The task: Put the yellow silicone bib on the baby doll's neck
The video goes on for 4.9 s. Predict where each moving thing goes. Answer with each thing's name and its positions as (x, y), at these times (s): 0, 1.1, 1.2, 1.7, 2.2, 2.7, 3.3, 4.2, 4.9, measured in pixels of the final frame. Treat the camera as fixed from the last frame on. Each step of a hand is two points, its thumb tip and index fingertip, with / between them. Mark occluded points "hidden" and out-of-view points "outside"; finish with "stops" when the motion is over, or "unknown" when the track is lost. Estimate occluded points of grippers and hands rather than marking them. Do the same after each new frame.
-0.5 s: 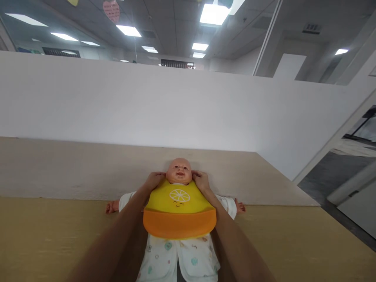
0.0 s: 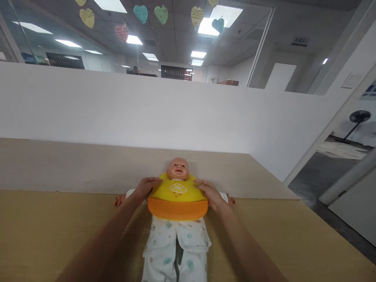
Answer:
left hand: (162, 183)/(163, 181) (159, 207)/(164, 197) (148, 204)/(154, 193) (139, 200)/(142, 192) (138, 233)/(144, 219) (144, 245)/(148, 235) (143, 242)/(150, 234) outside outside
right hand: (197, 187)/(195, 181) (215, 192)/(210, 186) (217, 201)/(212, 193) (214, 200)/(211, 195) (215, 226)/(211, 206) (201, 246)/(203, 222) (207, 247)/(204, 227) (206, 240)/(206, 230) (207, 240)/(205, 231)

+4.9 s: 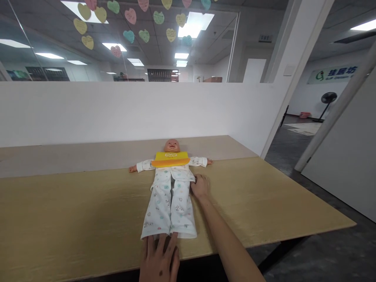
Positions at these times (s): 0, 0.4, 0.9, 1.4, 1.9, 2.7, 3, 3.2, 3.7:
left hand: (171, 251)/(177, 232) (178, 245)/(179, 230) (181, 247)/(185, 231) (180, 246)/(186, 231) (182, 248)/(188, 231) (182, 256)/(188, 235) unknown
right hand: (194, 180)/(193, 178) (194, 179)/(194, 177) (194, 180)/(194, 177) (194, 179)/(194, 177) (194, 180)/(193, 177) (194, 180)/(193, 178) (197, 184)/(194, 176) (201, 178)/(198, 170) (191, 150)/(190, 151)

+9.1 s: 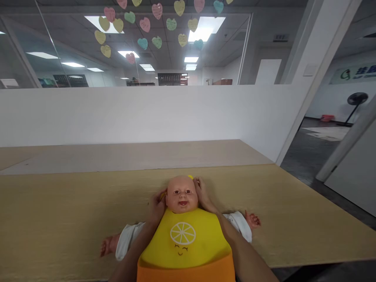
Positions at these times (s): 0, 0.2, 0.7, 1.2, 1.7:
left hand: (167, 197)/(171, 190) (168, 200)/(174, 192) (167, 202)/(174, 196) (163, 195)/(163, 190) (164, 205)/(164, 197)
right hand: (195, 179)/(194, 185) (194, 180)/(194, 186) (194, 182)/(196, 187) (198, 180)/(200, 185) (188, 200)/(188, 194)

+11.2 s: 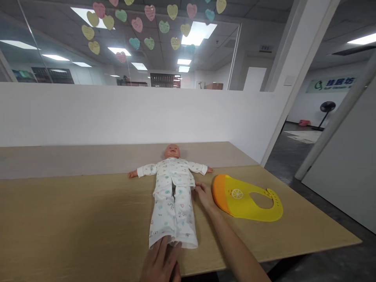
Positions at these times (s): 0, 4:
yellow silicone bib with orange pocket: (244, 201) (216, 280)
left hand: (170, 262)/(179, 245) (156, 270)/(160, 255)
right hand: (196, 187)/(192, 184) outside/(241, 268)

